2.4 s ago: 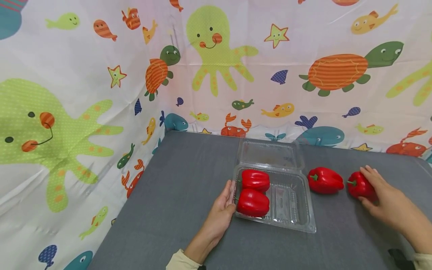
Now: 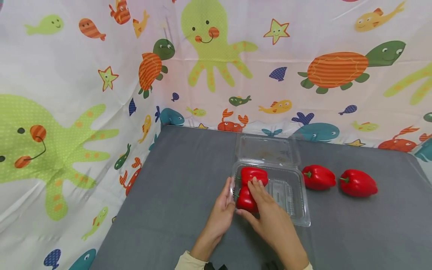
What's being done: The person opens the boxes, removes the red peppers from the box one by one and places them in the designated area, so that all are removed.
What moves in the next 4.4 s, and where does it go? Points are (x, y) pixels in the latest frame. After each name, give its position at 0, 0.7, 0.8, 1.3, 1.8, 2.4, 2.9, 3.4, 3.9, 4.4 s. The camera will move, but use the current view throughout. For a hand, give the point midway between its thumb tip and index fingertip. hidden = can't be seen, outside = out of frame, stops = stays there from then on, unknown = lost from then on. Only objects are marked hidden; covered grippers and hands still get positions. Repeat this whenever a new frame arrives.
red bell pepper: (250, 200) (249, 200) (249, 199) (251, 200) (249, 199) (249, 199) (249, 198) (250, 198) (252, 198) (260, 197)
right hand: (244, 196) (244, 195) (244, 196) (248, 195) (250, 195) (250, 196) (252, 197) (254, 194) (256, 195) (265, 195)

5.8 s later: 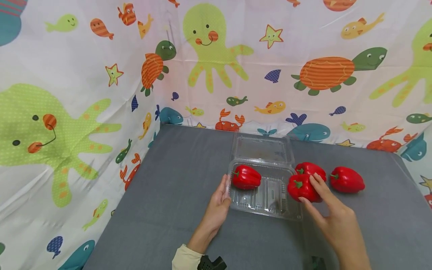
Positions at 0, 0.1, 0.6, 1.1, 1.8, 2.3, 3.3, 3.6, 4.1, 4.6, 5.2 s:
red bell pepper: (304, 188) (307, 189) (317, 193) (318, 197) (316, 201) stops
right hand: (305, 190) (308, 190) (317, 193) (317, 196) (311, 199) (311, 199) (307, 191) (294, 186) (277, 180) (262, 180) (251, 181)

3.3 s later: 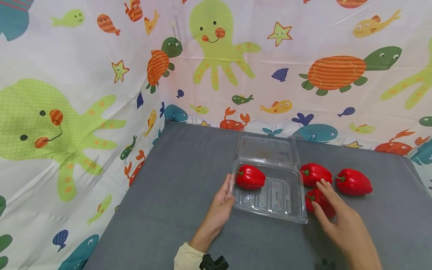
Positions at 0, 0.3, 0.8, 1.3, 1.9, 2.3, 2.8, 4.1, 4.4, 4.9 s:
right hand: (313, 194) (300, 187) (282, 181) (267, 181) (256, 181) (251, 181) (250, 178) (248, 175) (249, 175) (252, 176)

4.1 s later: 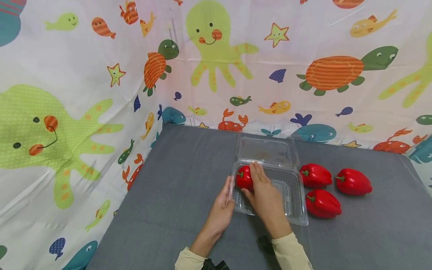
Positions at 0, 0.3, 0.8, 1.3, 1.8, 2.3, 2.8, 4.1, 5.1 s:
red bell pepper: (249, 178) (249, 178) (252, 178) (260, 178) (268, 176) (278, 176) (290, 177) hidden (346, 186)
right hand: (247, 177) (248, 177) (252, 177) (260, 178) (269, 177) (279, 178) (291, 179) unknown

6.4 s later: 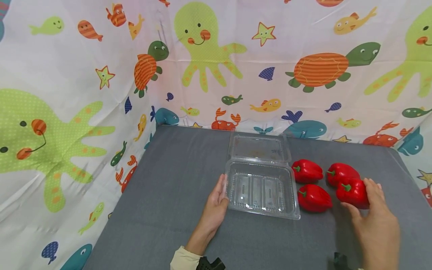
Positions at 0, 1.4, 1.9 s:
red bell pepper: (354, 193) (352, 202) (351, 202)
right hand: (357, 192) (353, 199) (352, 200)

